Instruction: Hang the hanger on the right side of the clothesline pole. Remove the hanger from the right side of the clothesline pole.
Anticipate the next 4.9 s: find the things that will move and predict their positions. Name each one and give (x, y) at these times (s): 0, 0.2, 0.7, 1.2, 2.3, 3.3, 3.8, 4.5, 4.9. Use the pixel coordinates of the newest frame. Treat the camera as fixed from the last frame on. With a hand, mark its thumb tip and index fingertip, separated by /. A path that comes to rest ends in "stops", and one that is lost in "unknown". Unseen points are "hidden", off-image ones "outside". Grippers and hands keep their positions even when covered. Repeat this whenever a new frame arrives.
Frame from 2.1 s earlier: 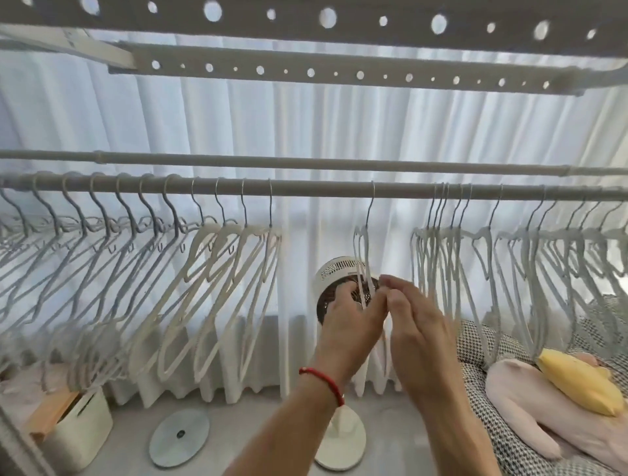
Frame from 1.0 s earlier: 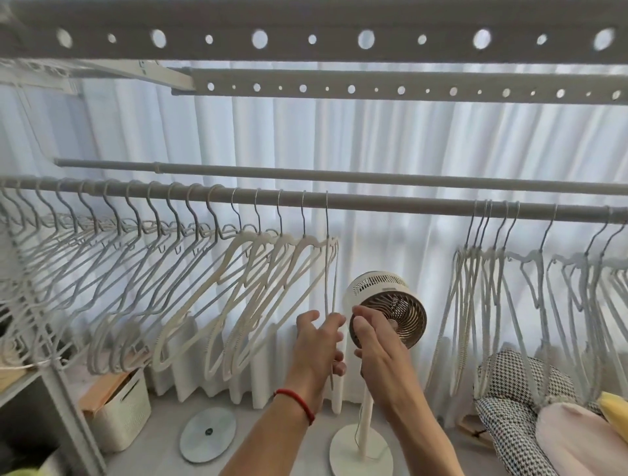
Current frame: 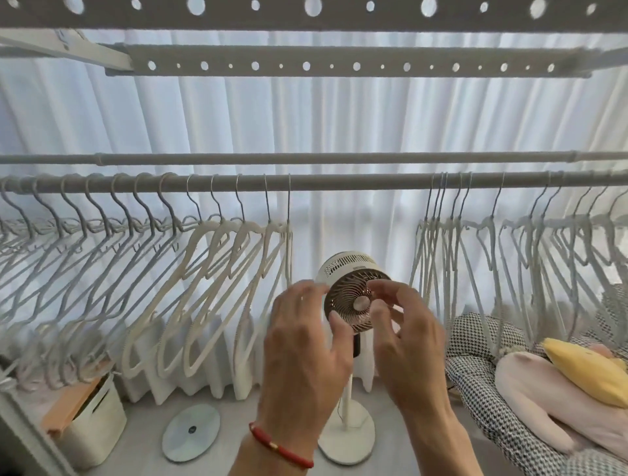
white plastic hanger: (420, 267) (420, 267) (425, 265) (405, 270) (323, 272) (317, 273) (320, 273) (344, 282) (344, 282)
white plastic hanger: (430, 269) (430, 269) (430, 269) (429, 268) (341, 269) (341, 268) (338, 271) (356, 279) (356, 279)
left hand: (334, 308)/(330, 283) (401, 298)/(405, 286) (443, 299)/(440, 318) (400, 293)/(399, 298) (320, 301)/(321, 305) (317, 301)/(309, 303) (323, 302)/(312, 300) (456, 285)/(431, 289) (442, 289)/(444, 311)
right hand: (380, 301)/(369, 285) (417, 308)/(406, 288) (450, 309)/(435, 297) (427, 297)/(410, 307) (349, 301)/(331, 310) (348, 302)/(332, 315) (354, 302)/(340, 302) (473, 316)/(467, 291) (463, 308)/(468, 280)

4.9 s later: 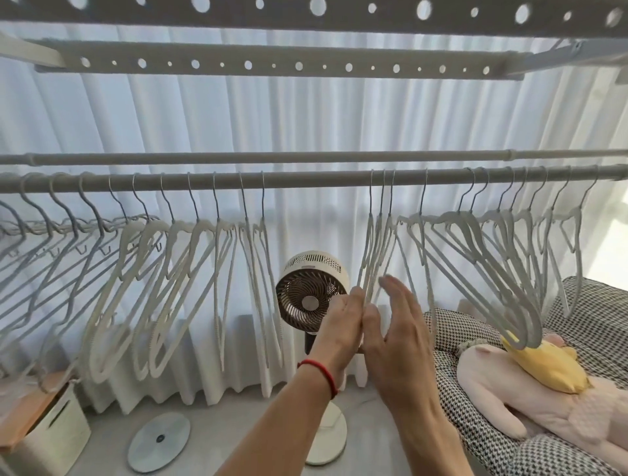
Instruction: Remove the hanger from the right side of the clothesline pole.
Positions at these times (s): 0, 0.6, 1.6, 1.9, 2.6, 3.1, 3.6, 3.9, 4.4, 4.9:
white plastic hanger: (367, 261) (361, 263) (311, 269) (299, 269) (292, 269) (286, 270) (284, 275) stops
white plastic hanger: (376, 261) (373, 263) (338, 268) (317, 270) (314, 270) (315, 270) (309, 274) stops
white plastic hanger: (387, 261) (387, 261) (387, 261) (387, 261) (387, 261) (387, 261) (387, 261) (390, 266) (372, 263) (337, 263)
white plastic hanger: (420, 267) (420, 267) (420, 267) (420, 267) (420, 267) (420, 267) (420, 267) (416, 267) (400, 262) (362, 263)
left hand: (361, 283)/(369, 305) (355, 279)/(358, 303) (311, 289)/(316, 297) (300, 290)/(304, 299) (290, 292)/(293, 301) (307, 291)/(286, 288) (399, 279)/(382, 261) (398, 282)/(378, 283) (376, 280)/(374, 289) (345, 285)/(350, 292)
right hand: (372, 300)/(381, 273) (354, 284)/(348, 300) (340, 287)/(330, 316) (321, 290)/(312, 318) (319, 291)/(305, 322) (328, 286)/(299, 306) (424, 290)/(423, 272) (406, 285)/(395, 299) (410, 286)/(387, 305) (380, 290)/(360, 309)

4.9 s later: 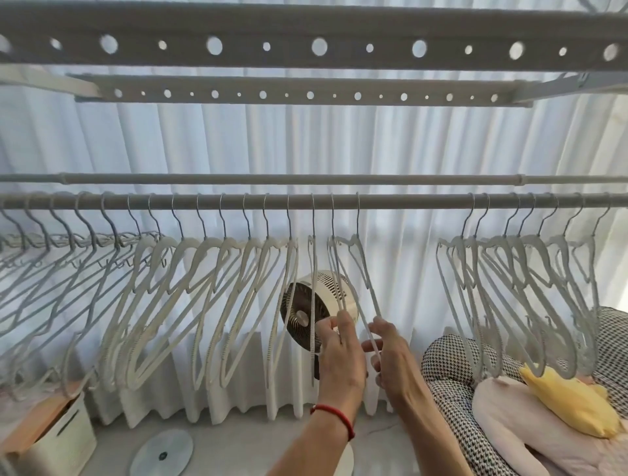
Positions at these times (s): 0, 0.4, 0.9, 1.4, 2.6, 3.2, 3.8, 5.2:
white plastic hanger: (337, 285) (337, 285) (336, 286) (333, 287) (349, 296) stops
white plastic hanger: (362, 285) (363, 285) (363, 286) (361, 288) (374, 295) stops
white plastic hanger: (460, 292) (460, 292) (460, 292) (460, 292) (460, 292) (490, 289) (444, 284) (403, 287)
white plastic hanger: (477, 292) (477, 292) (477, 292) (477, 292) (477, 292) (507, 289) (483, 281) (424, 288)
left hand: (343, 307)/(348, 314) (340, 305)/(343, 318) (338, 307)/(341, 320) (337, 305)/(335, 320) (473, 309)/(464, 281) (480, 297)/(493, 322) (455, 300)/(445, 311) (409, 299)/(400, 316)
right hand: (378, 313)/(358, 332) (378, 317)/(356, 330) (379, 318)/(358, 331) (377, 317)/(358, 331) (487, 325)/(475, 310) (483, 298)/(457, 327) (467, 306)/(462, 337) (430, 305)/(418, 334)

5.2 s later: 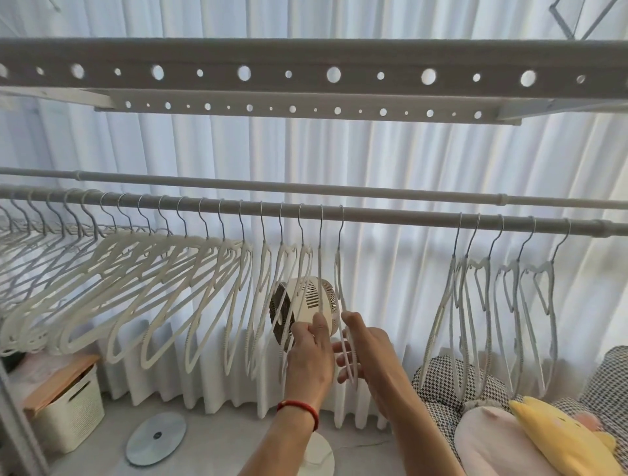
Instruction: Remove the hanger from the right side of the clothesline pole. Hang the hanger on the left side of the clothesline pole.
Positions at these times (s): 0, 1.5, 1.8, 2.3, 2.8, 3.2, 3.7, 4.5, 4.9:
white plastic hanger: (320, 294) (335, 307) stops
white plastic hanger: (342, 297) (356, 308) stops
white plastic hanger: (446, 309) (443, 300) (434, 298) (376, 296) (367, 296) (368, 297) (362, 298) (364, 307) (364, 307)
white plastic hanger: (463, 311) (463, 311) (462, 303) (418, 301) (395, 297) (396, 299) (395, 301) stops
left hand: (319, 306)/(320, 322) (443, 309)/(439, 336) (436, 314)/(439, 335) (392, 313)/(390, 323) (379, 314)/(377, 324) (376, 314)/(372, 328) (371, 313)/(364, 327) (399, 331)/(364, 304) (484, 346)/(477, 314)
right hand: (346, 314)/(333, 341) (456, 346)/(458, 331) (453, 319)/(433, 339) (433, 327)/(414, 341) (413, 329)/(394, 335) (412, 329)/(394, 339) (410, 332)/(392, 342) (422, 335)/(415, 321) (505, 342)/(509, 320)

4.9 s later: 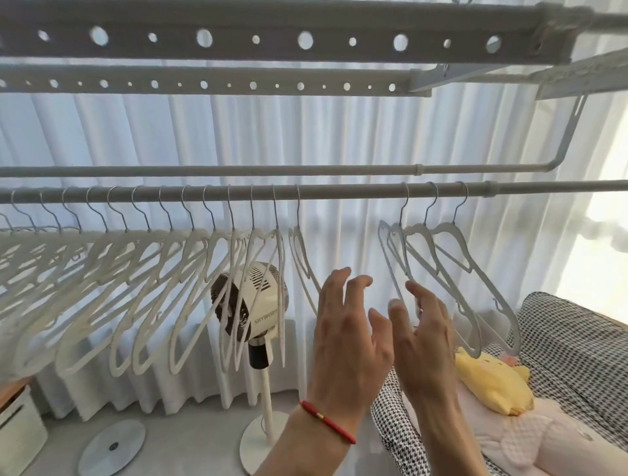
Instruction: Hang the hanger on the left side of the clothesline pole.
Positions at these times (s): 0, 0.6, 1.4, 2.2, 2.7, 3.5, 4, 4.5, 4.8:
white plastic hanger: (400, 267) (387, 260) (398, 264) (349, 272) (321, 268) stops
white plastic hanger: (437, 277) (437, 277) (437, 277) (437, 277) (437, 277) (437, 277) (437, 277) (422, 265) (424, 263)
left hand: (371, 306)/(369, 277) (374, 308)/(371, 283) (381, 311)/(378, 285) (333, 305)/(336, 279) (316, 306)/(320, 279) (318, 307)/(322, 281) (377, 295)/(377, 267) (379, 293)/(380, 264) (373, 290)/(374, 262)
right hand: (399, 300)/(405, 279) (413, 307)/(441, 292) (471, 302)/(479, 279) (378, 306)/(378, 286) (342, 315)/(347, 287) (339, 313)/(348, 290) (415, 298)/(422, 272) (391, 269)/(407, 294) (405, 291)/(411, 303)

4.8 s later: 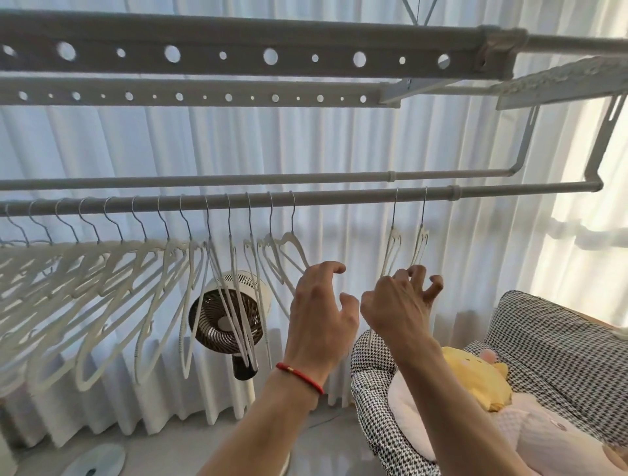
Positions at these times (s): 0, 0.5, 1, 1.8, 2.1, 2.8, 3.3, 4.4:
white plastic hanger: (391, 263) (347, 272) (321, 273) stops
white plastic hanger: (419, 261) (419, 261) (419, 261) (419, 261) (419, 261) (383, 272) (345, 273) (336, 282)
left hand: (344, 291)/(344, 265) (328, 294)/(329, 268) (318, 298)/(321, 273) (330, 290)/(329, 267) (351, 287)/(352, 261) (347, 294)/(348, 270) (337, 290)/(337, 265) (313, 296)/(314, 268)
right hand: (377, 291)/(383, 303) (374, 303)/(371, 317) (348, 300)/(349, 317) (336, 295)/(341, 306) (397, 289)/(427, 263) (390, 283)/(375, 295) (356, 288)/(341, 302) (342, 293)/(335, 305)

